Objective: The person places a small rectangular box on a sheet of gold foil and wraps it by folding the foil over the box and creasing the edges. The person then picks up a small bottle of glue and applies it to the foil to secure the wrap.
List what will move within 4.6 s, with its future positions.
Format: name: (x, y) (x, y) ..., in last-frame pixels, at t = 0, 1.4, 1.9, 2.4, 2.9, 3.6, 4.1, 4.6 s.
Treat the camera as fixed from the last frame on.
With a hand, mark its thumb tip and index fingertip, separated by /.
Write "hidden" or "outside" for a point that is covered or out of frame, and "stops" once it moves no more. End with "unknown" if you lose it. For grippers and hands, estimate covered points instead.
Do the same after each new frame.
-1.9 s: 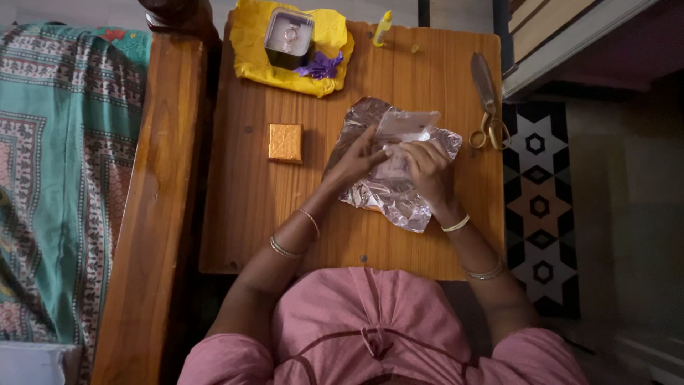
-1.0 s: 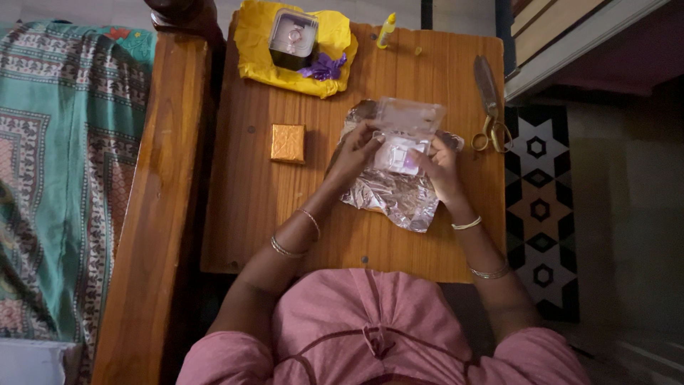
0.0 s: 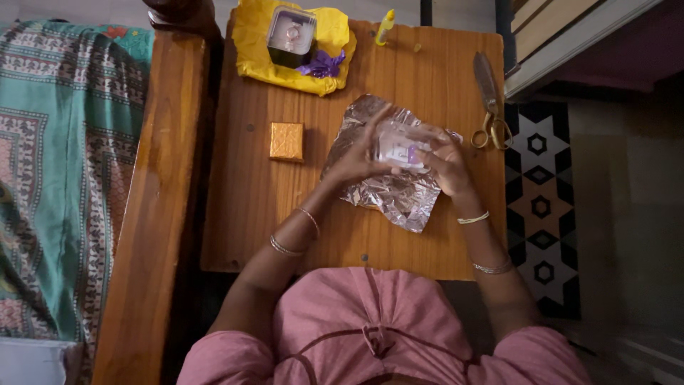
left hand: (403, 178)/(393, 101) (390, 152)/(391, 142) (386, 141)/(382, 123) (386, 138)/(381, 126) (384, 136)/(379, 134) (383, 133)/(379, 135) (381, 135)/(376, 113) (381, 137)/(379, 116)
right hand: (419, 154)/(420, 129) (410, 156)/(416, 136) (413, 150)/(423, 126) (414, 148)/(423, 130) (413, 150)/(422, 137) (415, 143)/(416, 136) (412, 151)/(410, 140) (414, 149)/(416, 133)

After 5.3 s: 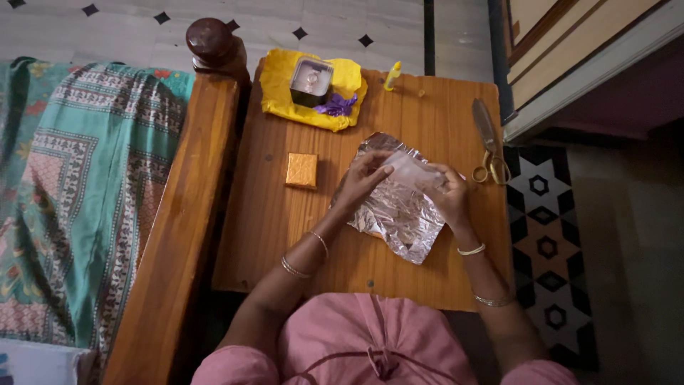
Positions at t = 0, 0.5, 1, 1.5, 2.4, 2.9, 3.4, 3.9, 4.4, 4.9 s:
left hand: (391, 168)/(393, 156) (390, 174)/(388, 147) (388, 171)/(382, 143) (388, 169)/(388, 149) (389, 167)/(384, 163) (393, 172)/(395, 160) (392, 169)/(393, 156) (394, 171)/(394, 149) (386, 166)/(386, 160) (390, 174)/(396, 160)
right hand: (419, 184)/(425, 167) (411, 181)/(422, 165) (405, 192)/(430, 155) (421, 182)/(428, 158) (440, 171)/(430, 156) (408, 190)/(410, 170) (426, 177)/(420, 170) (433, 176)/(425, 164) (430, 175)/(420, 165) (426, 179)/(429, 167)

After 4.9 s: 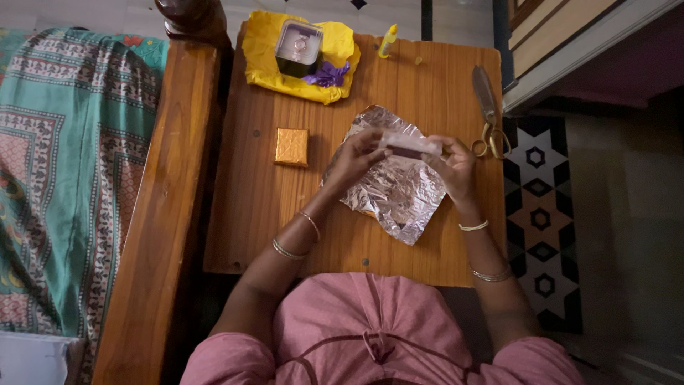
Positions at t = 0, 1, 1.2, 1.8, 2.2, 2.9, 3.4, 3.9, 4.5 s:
left hand: (386, 150)/(392, 134) (394, 160)/(396, 139) (394, 158)/(394, 138) (379, 133)/(382, 146) (376, 131)/(378, 145) (383, 138)/(386, 143) (378, 133)/(386, 140) (386, 146)/(383, 122) (385, 145)/(381, 132)
right hand: (423, 155)/(427, 142) (414, 164)/(417, 146) (417, 161)/(418, 144) (421, 157)/(432, 121) (411, 180)/(422, 125) (409, 170)/(430, 120) (412, 168)/(434, 123) (425, 156)/(450, 117) (426, 154)/(424, 140)

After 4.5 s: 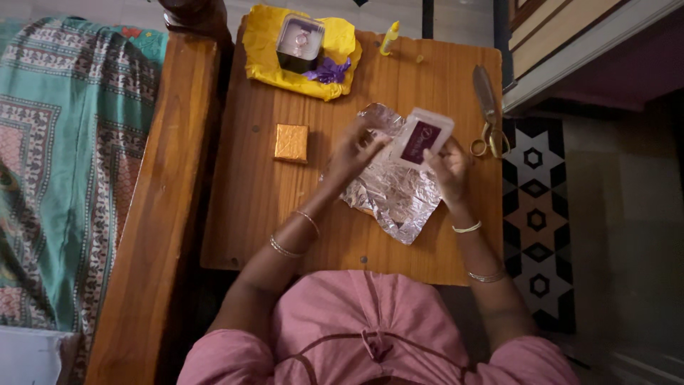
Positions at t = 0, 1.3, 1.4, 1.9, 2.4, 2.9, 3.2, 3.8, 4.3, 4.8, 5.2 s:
clear plastic box with purple label: (422, 140) (399, 152) (401, 152) (400, 154) (397, 156) (395, 158) (396, 159) (402, 166) stops
gold and silver foil sheet: (393, 173) (403, 164) (403, 163) (404, 163) (403, 162) (403, 163) (403, 162) (399, 163) (401, 164) (406, 167) (405, 170)
left hand: (386, 143)/(383, 131) (355, 146)/(352, 108) (352, 148)/(350, 109) (354, 145)/(351, 108) (353, 148)/(352, 109) (352, 148)/(352, 109) (353, 147)/(351, 109) (360, 126)/(352, 100) (387, 161)/(401, 102) (395, 129)/(395, 106) (389, 126)/(387, 120)
right hand: (427, 153)/(426, 139) (417, 158)/(419, 144) (414, 157)/(415, 146) (399, 173)/(404, 158) (396, 173)/(398, 153) (396, 180)/(396, 144) (397, 180)/(398, 144) (433, 136)/(439, 121) (438, 135)/(444, 112) (437, 140)/(447, 118) (438, 143)/(441, 133)

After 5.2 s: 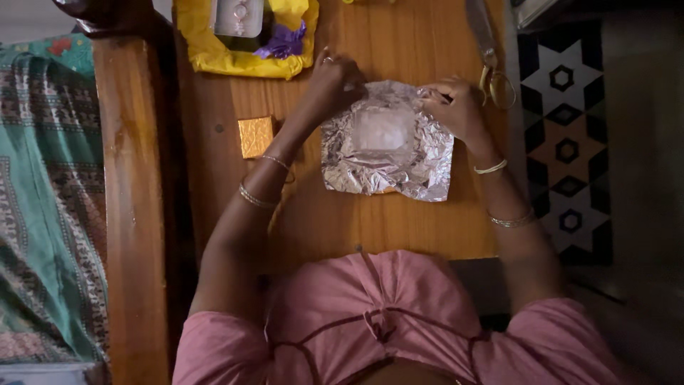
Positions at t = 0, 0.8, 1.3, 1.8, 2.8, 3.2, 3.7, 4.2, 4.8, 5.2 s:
clear plastic box with purple label: (381, 133) (381, 133) (381, 133) (381, 133) (382, 146) hidden hidden hidden hidden hidden
left hand: (364, 92)/(360, 85) (358, 123)/(359, 122) (348, 135)/(365, 126) (355, 143)/(364, 131) (362, 150)/(366, 134) (367, 136)/(367, 131) (369, 148)/(366, 134) (369, 134)/(363, 130) (363, 115)/(360, 114) (379, 147)/(385, 132)
right hand: (421, 102)/(424, 90) (427, 126)/(416, 120) (420, 124)/(414, 122) (423, 165)/(418, 150) (406, 174)/(408, 172) (408, 138)/(414, 132) (411, 124)/(414, 118) stops

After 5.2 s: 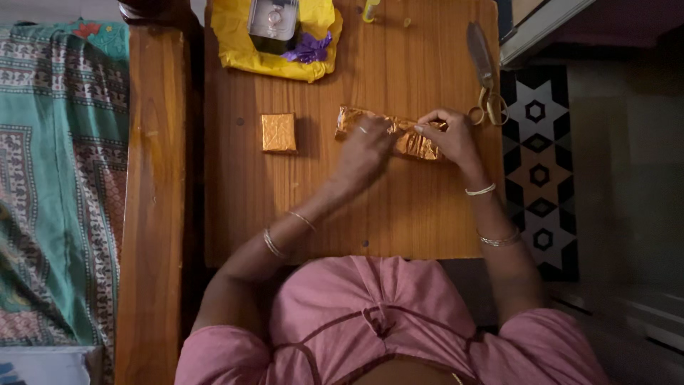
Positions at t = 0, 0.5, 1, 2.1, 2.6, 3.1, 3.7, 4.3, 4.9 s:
gold and silver foil sheet: (391, 134) (389, 136) (391, 132) (385, 129) (387, 129) (387, 123) (383, 125) stops
left hand: (388, 146)/(395, 132) (402, 157)/(403, 138) (400, 149)/(402, 135) (383, 159)/(390, 142) (381, 158)/(390, 142) (379, 141)/(381, 116) (334, 101)/(335, 88) (320, 93)/(325, 81) (318, 100)/(336, 85)
right hand: (418, 127)/(421, 124) (420, 151)/(419, 147) (423, 152)/(423, 154) (414, 164)/(400, 156) (412, 162)/(405, 150) (429, 139)/(424, 127) (445, 121)/(443, 110) (431, 144)/(432, 121) (409, 133)/(412, 112)

